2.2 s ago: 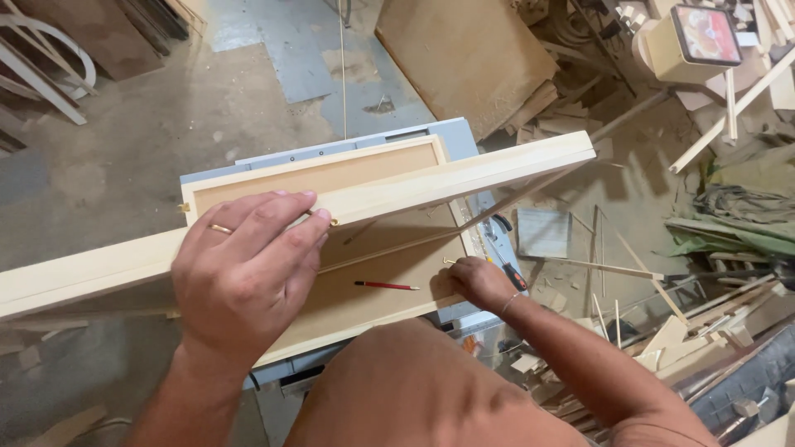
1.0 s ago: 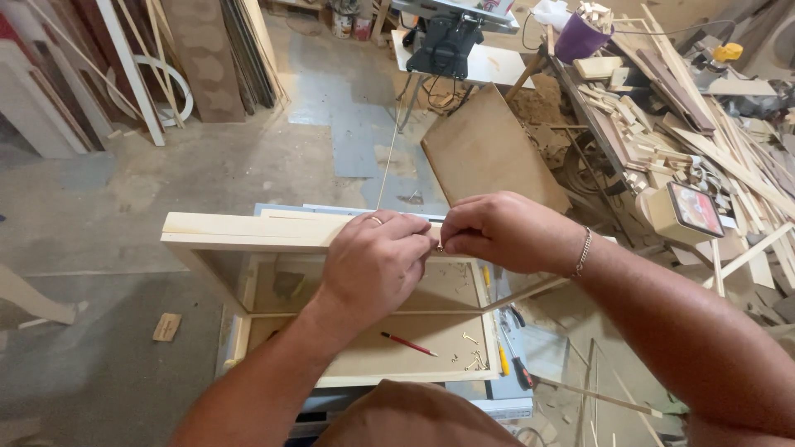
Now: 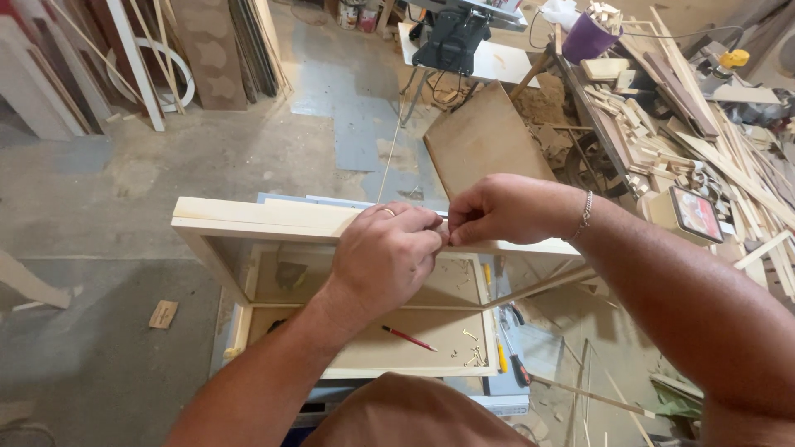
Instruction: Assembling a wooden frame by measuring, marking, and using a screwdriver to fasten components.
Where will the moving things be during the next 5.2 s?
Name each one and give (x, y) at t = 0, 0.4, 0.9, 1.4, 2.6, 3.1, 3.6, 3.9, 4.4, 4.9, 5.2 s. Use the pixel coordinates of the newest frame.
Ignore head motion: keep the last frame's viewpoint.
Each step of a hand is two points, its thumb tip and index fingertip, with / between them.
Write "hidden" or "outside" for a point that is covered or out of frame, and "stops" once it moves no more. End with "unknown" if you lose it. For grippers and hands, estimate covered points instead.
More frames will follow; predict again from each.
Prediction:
wooden frame with clear pane: (383, 252) (384, 251) (384, 254) (384, 254) (470, 243) (484, 250) (483, 250) (466, 249) (431, 258) (411, 258) (404, 257)
black and orange screwdriver: (517, 366) (517, 366) (517, 366) (517, 366) (517, 366) (521, 359) (519, 369) (587, 342) (684, 245) (512, 187) (505, 185)
small brass hook latch: hidden hidden hidden hidden (462, 235) (456, 238) (456, 237) (457, 238) (449, 244) stops
left hand: (441, 246)/(439, 243) (440, 243)/(436, 241) (440, 242)/(440, 240) (442, 245)/(438, 245) (459, 234)/(460, 228) (454, 231)/(455, 230) (455, 235)/(455, 230) (454, 240)/(457, 234) (453, 246)/(446, 243) (444, 240)/(439, 245) (441, 238)/(437, 244)
right hand: (453, 238)/(459, 242) (450, 239)/(459, 242) (451, 242)/(460, 245) (452, 243)/(459, 246) (698, 253)/(675, 251) (520, 361)/(523, 366) (526, 373)/(527, 377) (587, 350)/(594, 344) (734, 267)/(733, 227) (536, 176)/(536, 141) (527, 168)/(529, 136)

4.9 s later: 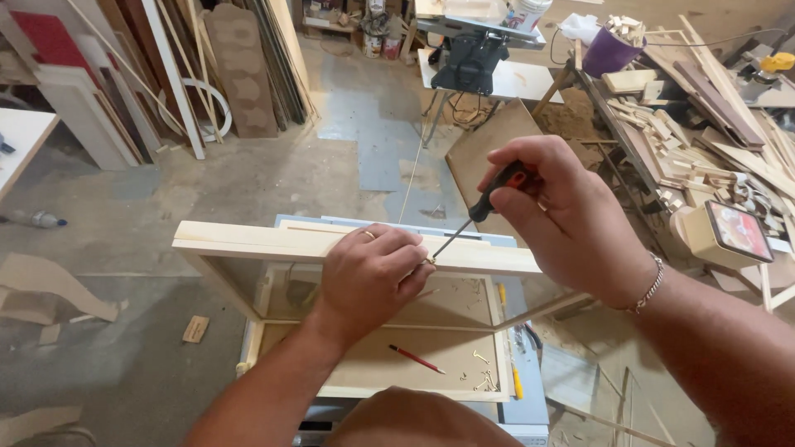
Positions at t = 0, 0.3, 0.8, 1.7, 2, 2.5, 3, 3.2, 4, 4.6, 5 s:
black and orange screwdriver: (487, 205) (480, 203) (474, 204) (460, 202) (463, 202) (465, 202) (461, 201) (462, 199) (467, 205) (465, 206) (469, 212)
left hand: (425, 258)/(419, 263) (421, 255)/(416, 262) (421, 255)/(414, 262) (416, 260)/(418, 260) (412, 257)/(414, 262) (409, 255)/(414, 263) (405, 261)/(416, 260) stops
right hand: (500, 195)/(498, 161) (493, 187)/(491, 156) (484, 189)/(480, 161) (464, 193)/(461, 173) (469, 192)/(468, 173) (468, 190)/(469, 173) (464, 186)/(464, 171) (473, 196)/(462, 175) (478, 208)/(479, 188) (463, 196)/(480, 185) (466, 193)/(482, 187)

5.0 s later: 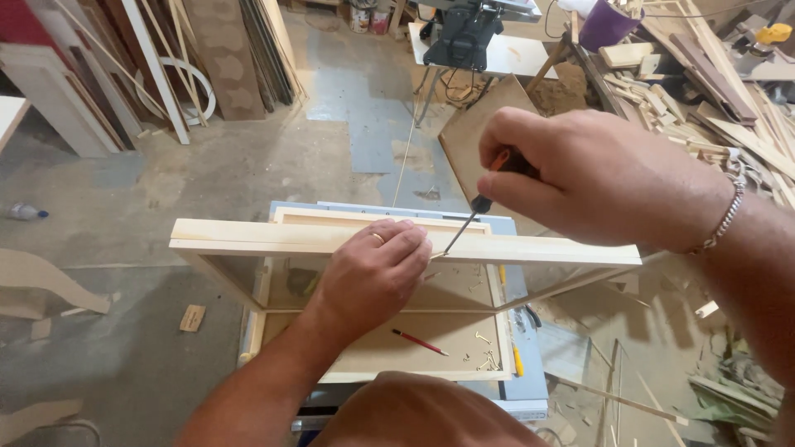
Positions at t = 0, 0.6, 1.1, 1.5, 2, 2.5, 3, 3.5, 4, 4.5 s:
black and orange screwdriver: (484, 199) (487, 196) (482, 192) (482, 193) (491, 201) (489, 203) (487, 198) (509, 199) (512, 205) (507, 207)
left hand: (421, 252)/(431, 244) (429, 251)/(430, 246) (417, 252)/(429, 244) (442, 247)/(436, 248) (440, 253)/(437, 249) (441, 254)/(438, 249) (437, 253)/(433, 247) (436, 246)/(441, 244) (440, 257)/(441, 256) (439, 253)/(441, 253)
right hand: (484, 180)/(499, 173) (473, 172)/(512, 164) (469, 157)/(498, 168) (485, 178)/(482, 156) (485, 201)/(509, 167) (480, 210)/(518, 170) (472, 185)/(518, 160) (520, 188)/(530, 179) (525, 208)/(539, 178) (521, 208)/(533, 176)

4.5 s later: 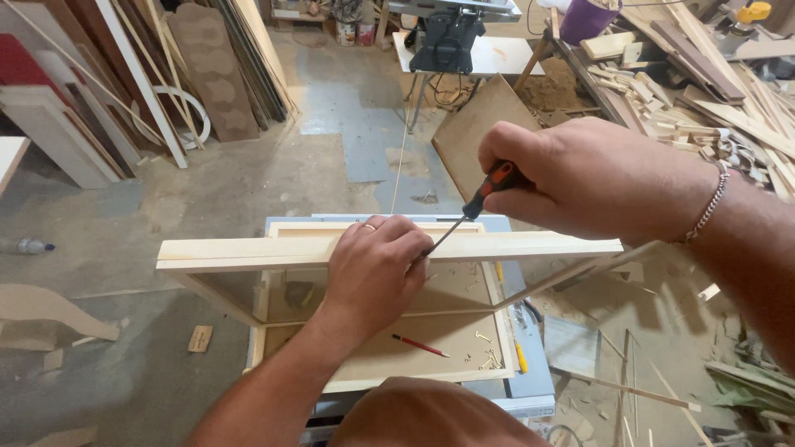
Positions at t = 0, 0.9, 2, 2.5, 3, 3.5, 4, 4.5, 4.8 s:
black and orange screwdriver: (477, 204) (475, 206) (476, 197) (461, 193) (457, 187) (458, 186) (457, 189) stops
small brass hook latch: (419, 260) (419, 257) (416, 251) stops
left hand: (421, 254)/(423, 253) (417, 256)/(421, 252) (406, 249)/(412, 251) (393, 246)/(396, 250) (413, 246)/(398, 244) stops
right hand: (491, 204)/(499, 171) (484, 212)/(516, 171) (496, 192)/(494, 159) (465, 185)/(507, 156) (463, 187)/(478, 149) (472, 185)/(470, 148) (458, 184)/(487, 155) (454, 184)/(512, 159) (487, 184)/(478, 155)

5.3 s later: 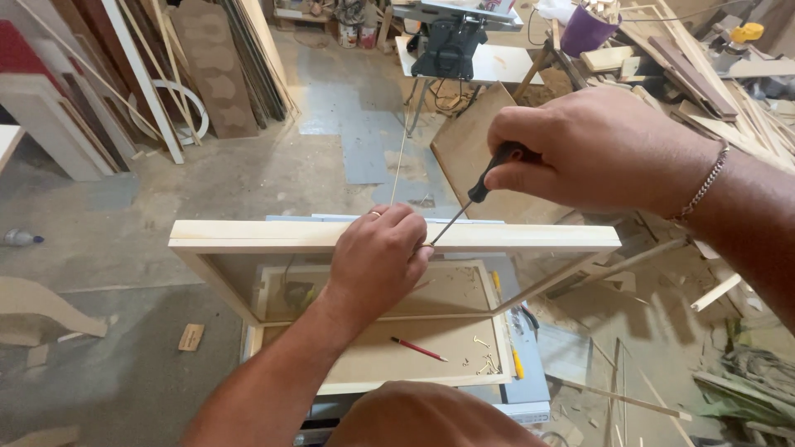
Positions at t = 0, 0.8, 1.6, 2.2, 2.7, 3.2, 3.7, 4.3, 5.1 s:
wooden frame with clear pane: (390, 264) (390, 266) (391, 264) (389, 265) (391, 264) (391, 266) (393, 265) (399, 266) (440, 263)
black and orange screwdriver: (482, 189) (463, 192) (468, 188) (480, 191) (480, 189) (482, 191) (529, 144) (624, 245) (509, 349)
left hand: (423, 249)/(411, 245) (426, 252)/(414, 243) (426, 251)/(415, 243) (423, 249)/(414, 245) (422, 249)/(413, 245) (423, 251)/(413, 247) (416, 258)/(408, 247) (403, 232)/(410, 233) (414, 241)/(424, 240)
right hand: (491, 179)/(510, 155) (477, 198)/(480, 164) (470, 193)/(500, 157) (502, 192)/(498, 174) (490, 189)/(508, 162) (480, 189)/(523, 166) (543, 136)/(569, 145) (648, 253)/(641, 252) (530, 346)/(514, 338)

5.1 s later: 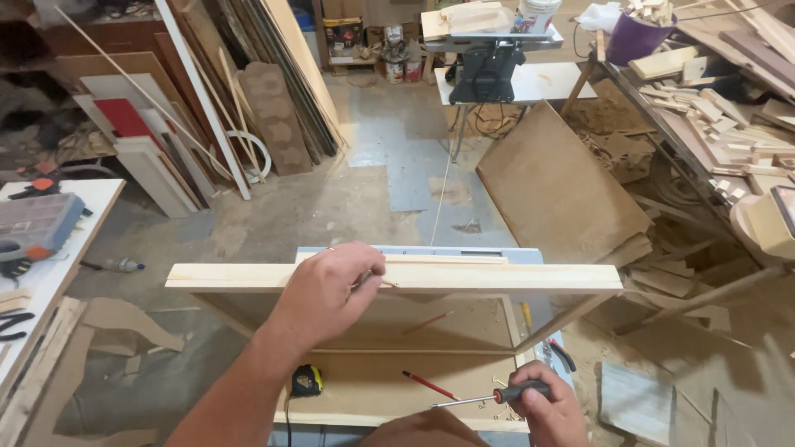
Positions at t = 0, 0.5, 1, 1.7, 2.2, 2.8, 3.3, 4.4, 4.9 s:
wooden frame with clear pane: (393, 302) (382, 303) (360, 306) (340, 305) (338, 307) (340, 308) (339, 308) (343, 306) (360, 307)
black and orange screwdriver: (506, 395) (516, 351) (528, 294) (461, 251) (427, 251) (433, 240) (423, 249) (434, 239) (523, 204)
small brass hook latch: (389, 283) (385, 278) (378, 282) (374, 289) (372, 287) (373, 289) (373, 289) (377, 288) (358, 283)
left hand: (367, 280)/(376, 278) (378, 279)/(381, 268) (356, 282)/(360, 284) (362, 291)/(354, 290) (358, 290)/(352, 291) (360, 285)/(355, 292) (358, 288)/(351, 291) (364, 289)/(359, 290) (362, 284)/(361, 282)
right hand: (527, 393)/(515, 382) (547, 360)/(542, 337) (566, 300)/(564, 281) (487, 240)/(488, 224) (452, 258)/(443, 241) (438, 236)/(451, 218) (448, 257)/(439, 225) (441, 239)/(458, 219) (532, 219)/(537, 201)

